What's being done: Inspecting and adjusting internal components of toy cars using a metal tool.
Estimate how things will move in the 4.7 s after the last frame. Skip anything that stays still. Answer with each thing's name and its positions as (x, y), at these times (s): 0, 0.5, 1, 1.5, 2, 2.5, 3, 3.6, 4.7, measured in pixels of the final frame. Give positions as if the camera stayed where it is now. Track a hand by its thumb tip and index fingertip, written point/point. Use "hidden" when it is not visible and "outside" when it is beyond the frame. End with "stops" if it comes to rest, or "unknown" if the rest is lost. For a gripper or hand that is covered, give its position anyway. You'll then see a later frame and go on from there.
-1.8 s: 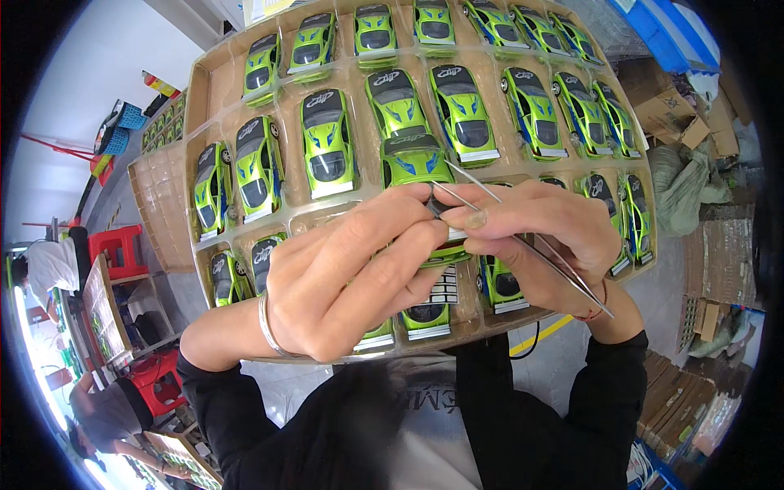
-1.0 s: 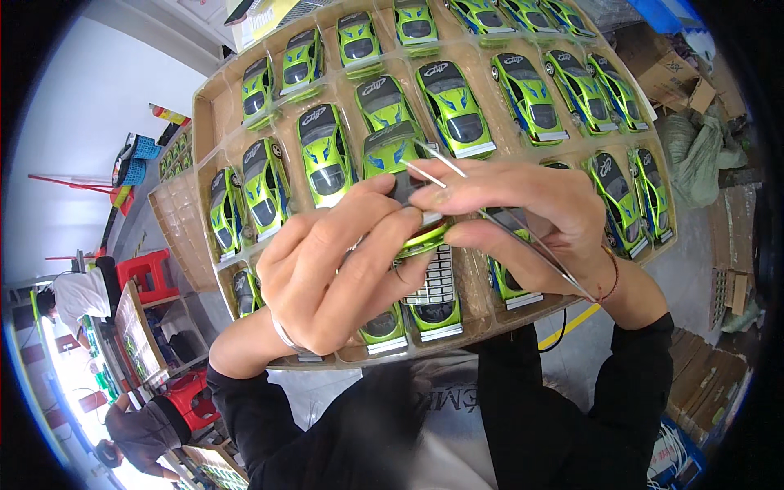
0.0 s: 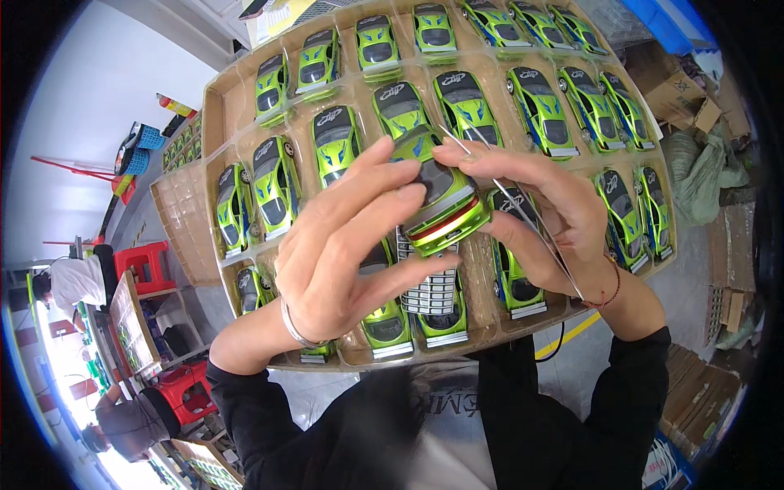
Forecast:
green toy car: (436, 192) (422, 206) (426, 205) (419, 196) (251, 121) (226, 109) (224, 112) hidden (214, 133)
green toy car: (271, 86) (271, 86) (271, 86) (271, 86) (271, 86) (271, 86) (271, 86) (268, 84) (299, 241)
metal tweezers: (514, 211) (494, 232) (498, 227) (509, 232) (483, 225) (478, 214) (485, 205) (486, 196) (522, 294)
sheet of small black stickers: (429, 269) (429, 269) (429, 269) (429, 269) (429, 238) (429, 237) (430, 238) (426, 241) (429, 252)
left hand: (441, 260)/(418, 182) (411, 257)/(417, 234) (419, 268)/(424, 206) (414, 248)/(400, 184) (252, 157)/(220, 111) (218, 137)/(211, 122) (215, 135)/(211, 111) (256, 103)/(266, 78) (309, 232)/(278, 155)
right hand: (483, 217)/(464, 161) (477, 226)/(444, 204) (482, 221)/(448, 199) (486, 213)/(456, 181) (453, 234)/(443, 189) (453, 223)/(441, 180) (459, 203)/(447, 167) (452, 196)/(443, 157) (493, 314)/(463, 283)

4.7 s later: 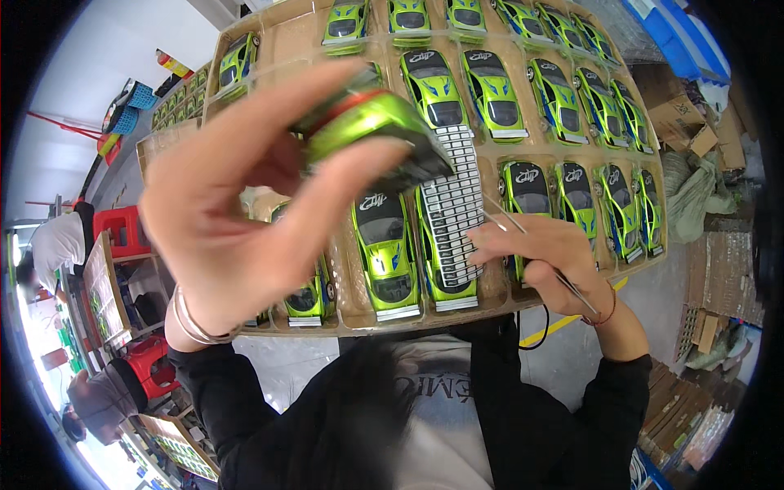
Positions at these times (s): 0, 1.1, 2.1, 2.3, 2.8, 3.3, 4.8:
green toy car: (368, 132) (446, 187) (450, 192) (453, 190) (476, 250) (477, 245) (257, 23)
metal tweezers: (543, 255) (542, 234) (536, 232) (537, 229) (595, 279) (592, 272) (551, 252)
left hand: (348, 151)/(334, 65) (429, 215)/(447, 123) (435, 218)/(453, 131) (437, 215)/(456, 128) (461, 276)/(476, 205) (461, 274)/(476, 203) (271, 38)/outside
right hand: (514, 273)/(482, 241) (491, 196)/(474, 228) (481, 197)/(469, 221) (483, 195)/(470, 220) (642, 246)/(571, 285) (639, 238)/(561, 273) (517, 244)/(478, 233)

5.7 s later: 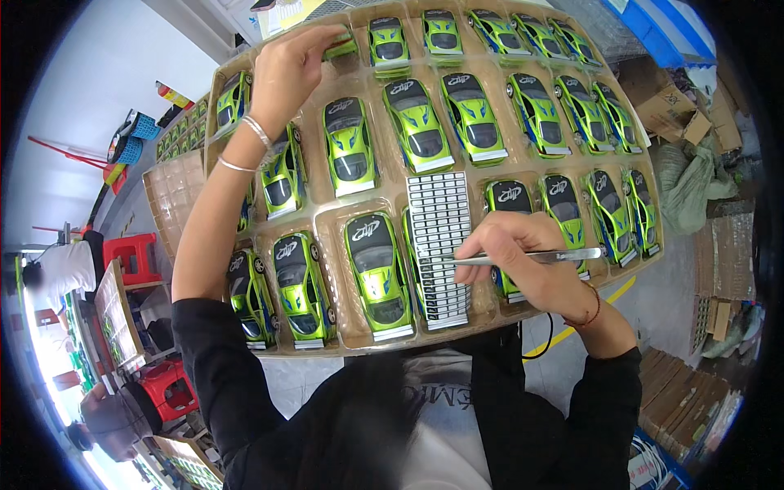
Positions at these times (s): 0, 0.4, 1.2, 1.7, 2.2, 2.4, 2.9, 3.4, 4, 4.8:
green toy car: (339, 45) (357, 42) (385, 212) (401, 200) (435, 273) (433, 274) (435, 269) (435, 268) (436, 266) (440, 252)
metal tweezers: (521, 257) (510, 258) (507, 263) (504, 260) (548, 289) (550, 285) (546, 277) stops
left hand: (330, 49)/(343, 33) (365, 44)/(365, 16) (377, 236)/(373, 154) (394, 227)/(391, 154) (426, 294)/(431, 228) (429, 296)/(435, 229) (426, 292)/(427, 225) (428, 290)/(425, 227) (428, 290)/(428, 225) (432, 295)/(410, 266)
right hand: (481, 237)/(464, 257) (472, 232)/(457, 262) (464, 234)/(461, 260) (460, 232)/(458, 262) (610, 245)/(548, 295) (594, 236)/(533, 283) (584, 223)/(518, 276) (582, 222)/(518, 272) (575, 223)/(516, 270) (564, 212)/(514, 265)

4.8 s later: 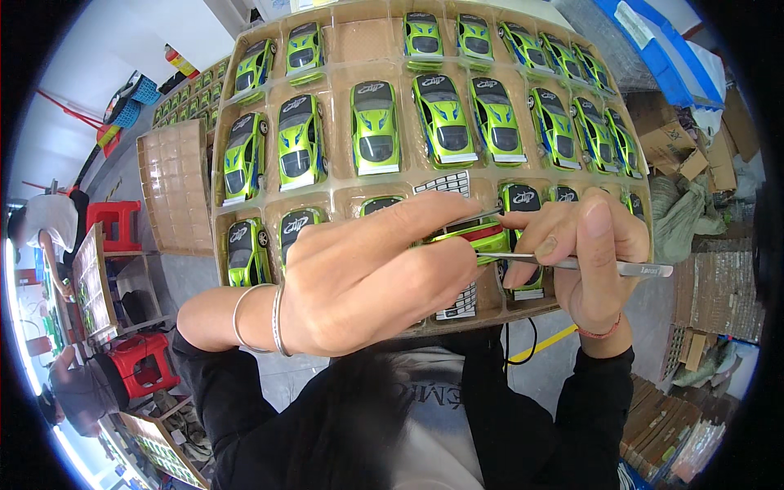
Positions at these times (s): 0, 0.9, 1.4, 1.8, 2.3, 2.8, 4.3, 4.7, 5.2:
green toy car: (473, 239) (367, 31) stops
green toy car: (421, 38) (421, 38) (438, 31) (434, 27) (434, 193) (453, 220) (467, 246) (442, 199) (443, 27)
metal tweezers: (576, 263) (544, 262) (543, 261) (519, 255) (518, 248) (569, 271) (573, 274) (628, 212) (559, 241)
left hand: (457, 282)/(450, 247) (388, 34)/(393, 17) (424, 41)/(442, 37) (433, 1)/outside (417, 212)/(434, 156) (438, 250)/(459, 170) (454, 291)/(454, 261) (430, 242)/(425, 205) (456, 36)/(461, 16)
right hand: (599, 210)/(545, 256) (511, 238)/(491, 261) (510, 237)/(492, 262) (480, 227)/(468, 251) (482, 212)/(470, 244) (612, 240)/(558, 279) (606, 208)/(553, 267) (668, 167)/(620, 194) (535, 210)/(514, 235)

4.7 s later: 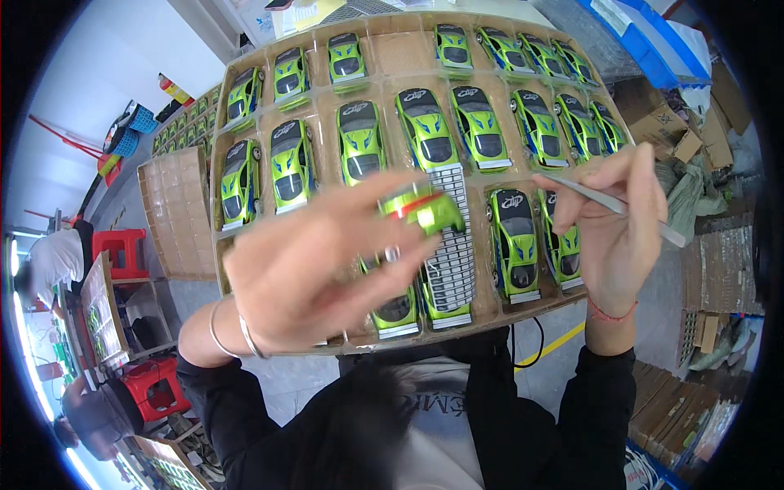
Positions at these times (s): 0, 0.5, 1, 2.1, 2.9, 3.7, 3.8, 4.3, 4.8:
green toy car: (420, 212) (418, 40) hidden hidden (405, 42) stops
green toy car: (452, 48) (452, 48) (465, 55) (415, 146) (459, 263) (460, 262) (460, 264) stops
metal tweezers: (610, 205) (549, 241) (553, 252) (510, 264) (563, 282) (566, 270) stops
left hand: (414, 253)/(402, 220) (433, 47)/(435, 27) (454, 56)/(461, 51) (392, 165)/(390, 84) (444, 283)/(467, 224) (448, 285)/(467, 222) (448, 286)/(467, 224) (449, 286)/(465, 228) (445, 288)/(464, 232)
right hand: (647, 153)/(601, 187) (521, 213)/(503, 239) (522, 224)/(504, 247) (474, 234)/(463, 264) (612, 237)/(553, 280) (598, 212)/(542, 264) stops

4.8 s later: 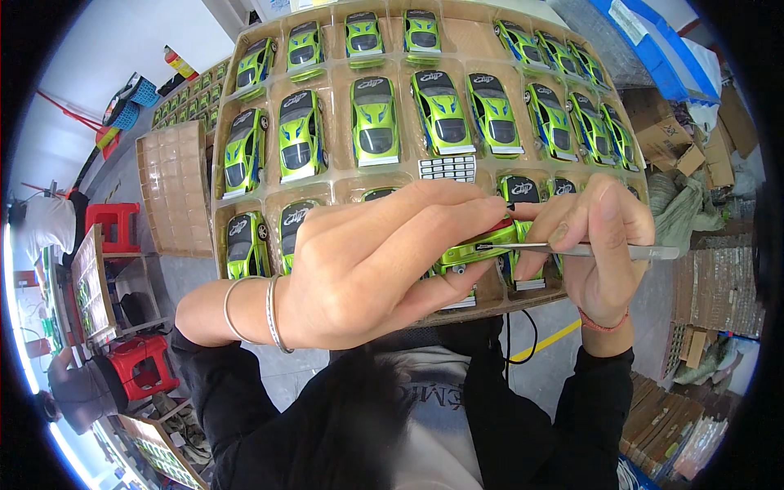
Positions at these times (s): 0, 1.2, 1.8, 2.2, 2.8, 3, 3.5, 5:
green toy car: (478, 244) (481, 247) (474, 236) (535, 69) (540, 54) (474, 42) stops
green toy car: (521, 45) (521, 45) (521, 45) (521, 45) (521, 45) (521, 45) (530, 36) (467, 258)
metal tweezers: (583, 250) (588, 253) (584, 250) (617, 205) (583, 253) (578, 261) (563, 284) (568, 291)
left hand: (457, 264)/(486, 203) (459, 267)/(484, 205) (455, 275)/(460, 245) (519, 82)/(544, 49) (526, 60)/(534, 50) (531, 60)/(544, 58) (550, 9)/outside (448, 281)/(474, 215)
right hand: (613, 192)/(556, 245) (606, 191)/(553, 250) (598, 188)/(546, 243) (634, 160)/(588, 192) (563, 219)/(540, 246) unknown

